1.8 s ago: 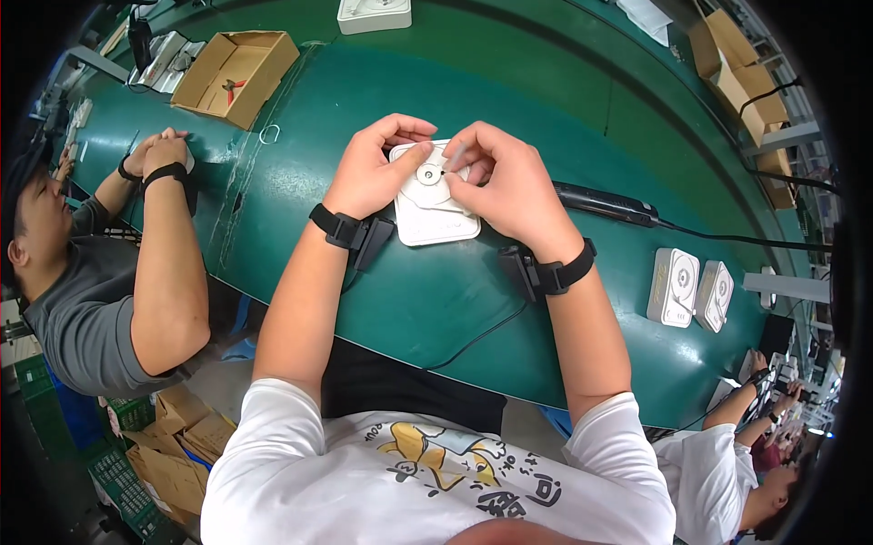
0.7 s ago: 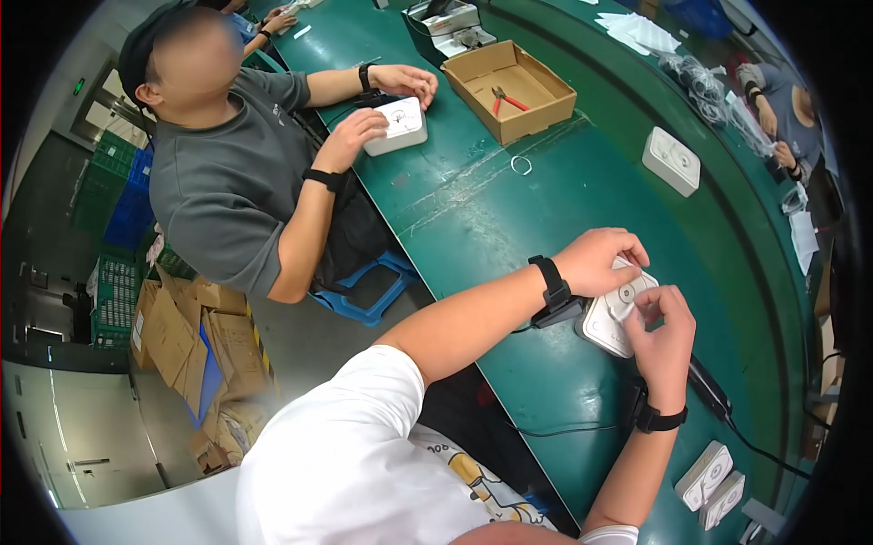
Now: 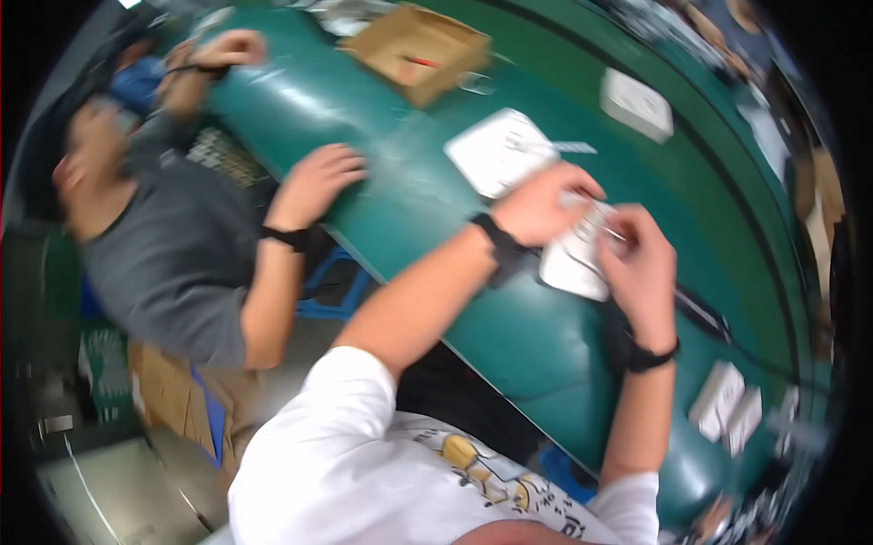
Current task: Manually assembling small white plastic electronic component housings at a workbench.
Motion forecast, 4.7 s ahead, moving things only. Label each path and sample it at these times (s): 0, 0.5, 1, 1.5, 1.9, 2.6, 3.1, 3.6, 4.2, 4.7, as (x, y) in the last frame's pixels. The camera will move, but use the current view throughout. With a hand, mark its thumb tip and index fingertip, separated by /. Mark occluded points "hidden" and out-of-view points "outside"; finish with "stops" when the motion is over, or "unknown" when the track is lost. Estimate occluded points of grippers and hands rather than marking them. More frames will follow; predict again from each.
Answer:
left hand: (590, 206)/(594, 195) (585, 221)/(586, 212) (558, 227)/(553, 220) (562, 227)/(561, 224) (569, 215)/(573, 213) (569, 219)/(578, 216) (572, 230)/(578, 226) (577, 232)/(584, 227) (577, 242)/(584, 227) (582, 242)/(588, 227)
right hand: (604, 235)/(611, 221) (596, 234)/(604, 212) (600, 242)/(590, 220) (597, 244)/(585, 224) (593, 246)/(586, 237) (560, 252)/(576, 252) (598, 257)/(605, 251) (597, 254)/(605, 245) (594, 245)/(603, 237) (595, 246)/(601, 241)

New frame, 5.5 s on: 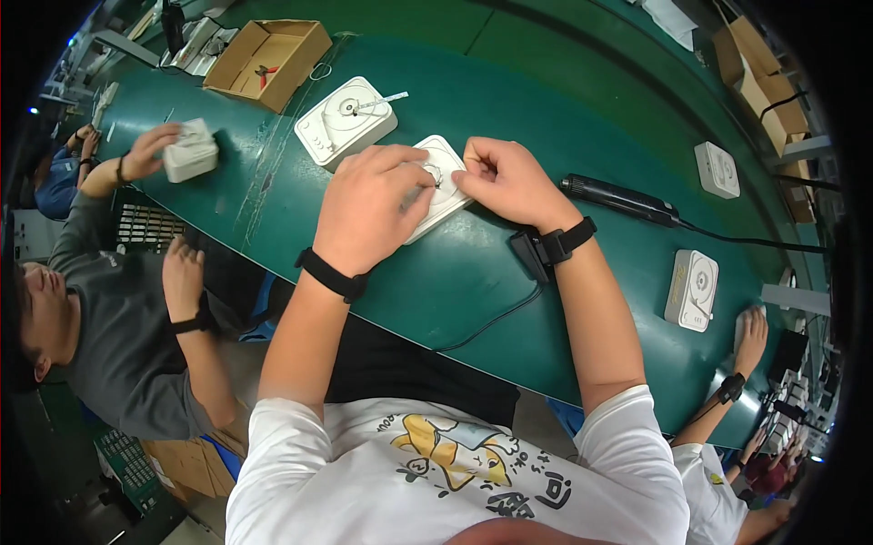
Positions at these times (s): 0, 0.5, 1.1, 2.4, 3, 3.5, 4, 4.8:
white square plastic housing: (431, 187) (437, 188) (424, 194) (671, 273) stops
white square plastic housing: (345, 121) (345, 121) (345, 121) (456, 230) (478, 263) stops
left hand: (420, 189)/(421, 178) (425, 186)/(425, 177) (424, 188)/(408, 160) (458, 289)/(441, 236) (481, 319)/(462, 278) (481, 319)/(462, 278) (456, 254)/(440, 227) (435, 246)/(424, 244)
right hand: (454, 178)/(487, 178) (454, 180)/(487, 178) (451, 175)/(467, 161) (533, 271)/(541, 253) (496, 257)/(501, 247) (496, 253)/(497, 236) (492, 251)/(477, 237) (488, 249)/(478, 239)

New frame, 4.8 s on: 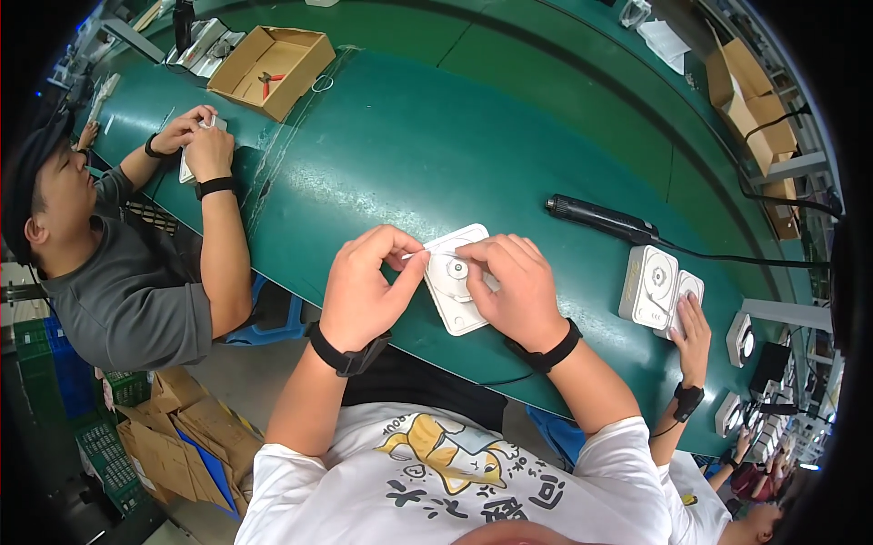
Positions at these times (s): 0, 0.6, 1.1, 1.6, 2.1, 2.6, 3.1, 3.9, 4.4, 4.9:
white square plastic housing: (461, 278) (459, 277) (459, 278) (461, 278) (458, 275) (463, 279) (468, 279) (462, 271) (439, 274) (441, 276)
left hand: (425, 258)/(415, 256) (414, 276)/(404, 274) (427, 297)/(417, 289) (458, 321)/(453, 303) (461, 326)/(453, 259) (466, 326)/(453, 260) (464, 326)/(464, 268) (444, 318)/(462, 264) (435, 275)/(433, 270) (437, 274)/(434, 272)
right hand: (475, 262)/(466, 253) (485, 267)/(469, 262) (485, 269)/(466, 264) (482, 270)/(458, 263) (461, 294)/(465, 285) (479, 284)/(486, 279) (487, 277)/(492, 266) (478, 259)/(492, 247) (454, 252)/(487, 252) (452, 261)/(489, 253)

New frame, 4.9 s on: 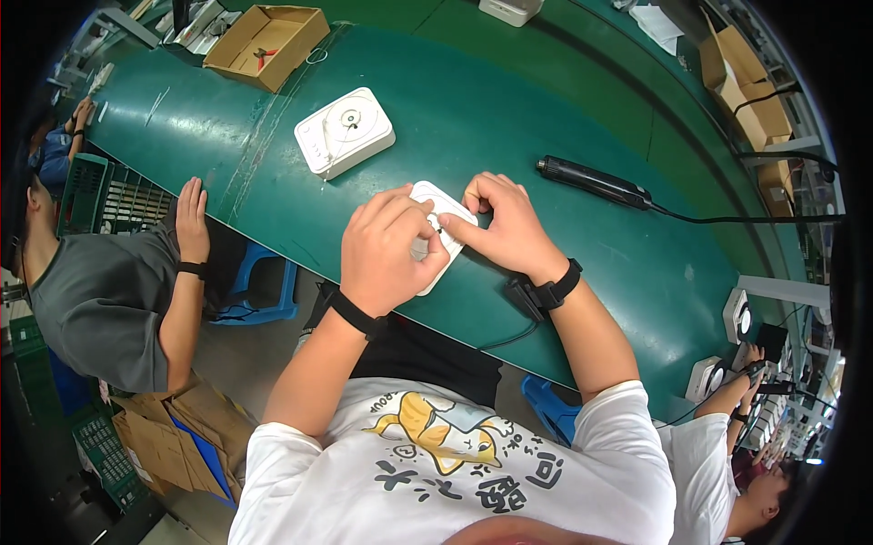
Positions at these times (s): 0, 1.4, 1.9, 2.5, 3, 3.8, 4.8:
white square plastic housing: (432, 234) (423, 236) (426, 236) (427, 237) (427, 238) (431, 237) (537, 278)
left hand: (428, 233)/(425, 231) (427, 230)/(427, 202) (424, 236)/(425, 210) (428, 235)/(425, 211) (428, 234)/(425, 211) (426, 235)/(427, 211) (383, 178)/(361, 143)
right hand: (444, 221)/(480, 214) (460, 220)/(470, 211) (446, 238)/(471, 215) (445, 239)/(475, 218) (448, 236)/(481, 219) (449, 232)/(486, 216) (539, 330)/(539, 264)

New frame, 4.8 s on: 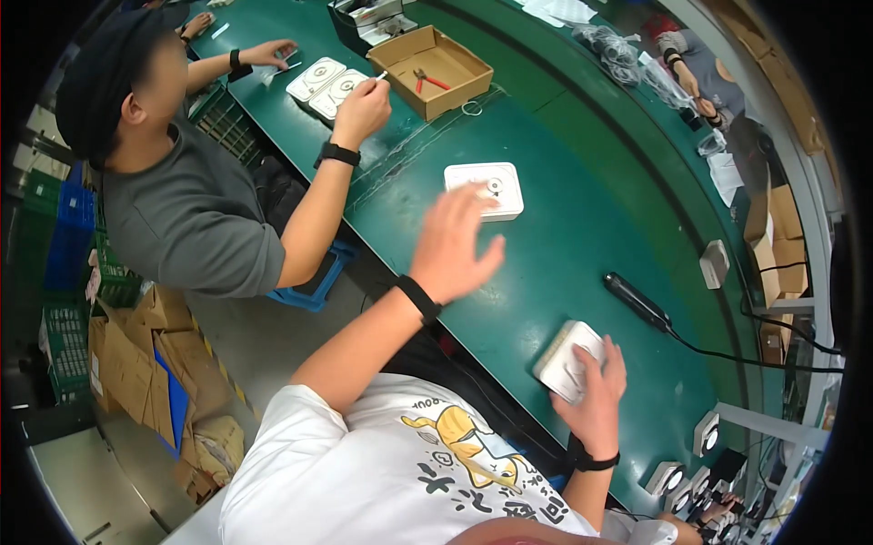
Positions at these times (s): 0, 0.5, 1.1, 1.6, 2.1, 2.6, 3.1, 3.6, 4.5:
white square plastic housing: (570, 360) (641, 396) stops
white square plastic housing: (484, 191) (520, 253) (524, 296) (528, 322) stops
left hand: (501, 244)/(498, 210) (501, 284)/(500, 239) (499, 294)/(511, 260) (501, 313)/(525, 285) (502, 314)/(524, 287) (502, 319)/(523, 290) (505, 320)/(524, 290) (506, 320)/(526, 289) (514, 363)/(524, 295)
right hand: (558, 399)/(578, 350) (540, 353)/(553, 339) (536, 315)/(556, 306) (535, 320)/(547, 314) (531, 328)/(539, 321) (535, 326)/(540, 319) (533, 328)/(542, 323) (535, 322)/(544, 317) (537, 322)/(551, 308)

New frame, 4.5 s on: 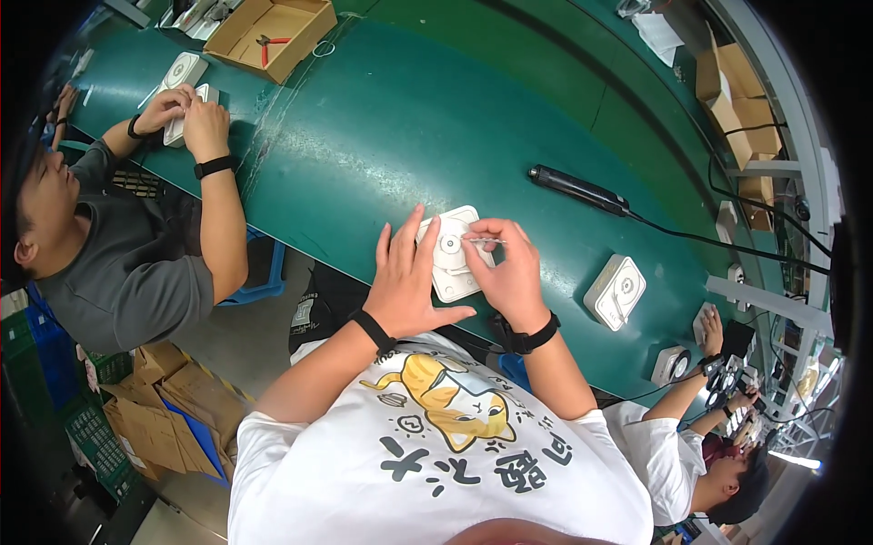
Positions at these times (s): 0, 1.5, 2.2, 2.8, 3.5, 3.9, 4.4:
white square plastic housing: (456, 253) (448, 256) (445, 255) (445, 256) (446, 256) (439, 235) (435, 231)
left hand: (458, 292)/(441, 221) (446, 289)/(438, 231) (440, 294)/(437, 232) (440, 294)/(442, 254) (436, 295)/(447, 253) (425, 272)/(442, 226) (429, 238)/(432, 236)
right hand: (466, 244)/(475, 225) (463, 262)/(452, 253) (454, 263)/(462, 257) (458, 253)/(463, 244) (458, 250)/(462, 240) (457, 235)/(468, 229) (459, 228)/(476, 234)

